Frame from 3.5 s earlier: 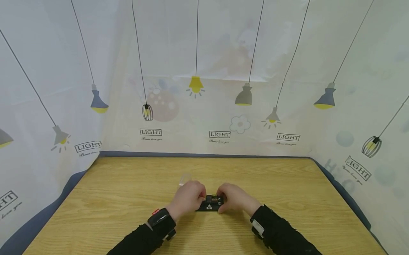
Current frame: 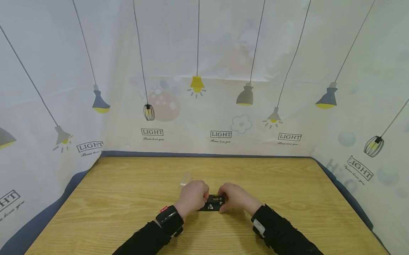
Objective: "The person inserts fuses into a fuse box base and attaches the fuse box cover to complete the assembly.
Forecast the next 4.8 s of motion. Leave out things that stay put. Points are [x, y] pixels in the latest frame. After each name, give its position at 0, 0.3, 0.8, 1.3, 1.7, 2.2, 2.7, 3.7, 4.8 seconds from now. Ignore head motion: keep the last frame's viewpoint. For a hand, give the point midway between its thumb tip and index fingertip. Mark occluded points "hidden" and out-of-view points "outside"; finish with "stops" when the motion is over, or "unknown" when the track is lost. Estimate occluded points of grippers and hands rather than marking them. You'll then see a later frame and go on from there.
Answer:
clear plastic fuse box cover: [187, 178] [187, 178] [187, 178] [187, 178] [187, 177] [188, 176] [188, 177] [189, 176] [203, 182]
left hand: [205, 195] [206, 195] [207, 196] [203, 179] [197, 171] [191, 175] [190, 177] [187, 174] [202, 179]

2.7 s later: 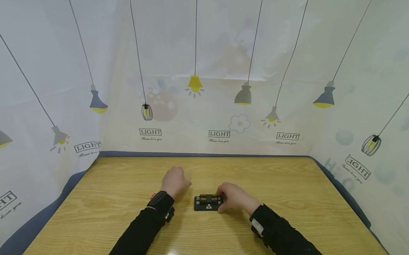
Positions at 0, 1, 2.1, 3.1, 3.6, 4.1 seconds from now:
clear plastic fuse box cover: [186, 177] [187, 176] [201, 182] [210, 192] [210, 194] [210, 197]
left hand: [189, 177] [186, 174] [200, 179] [209, 187] [210, 189] [210, 191]

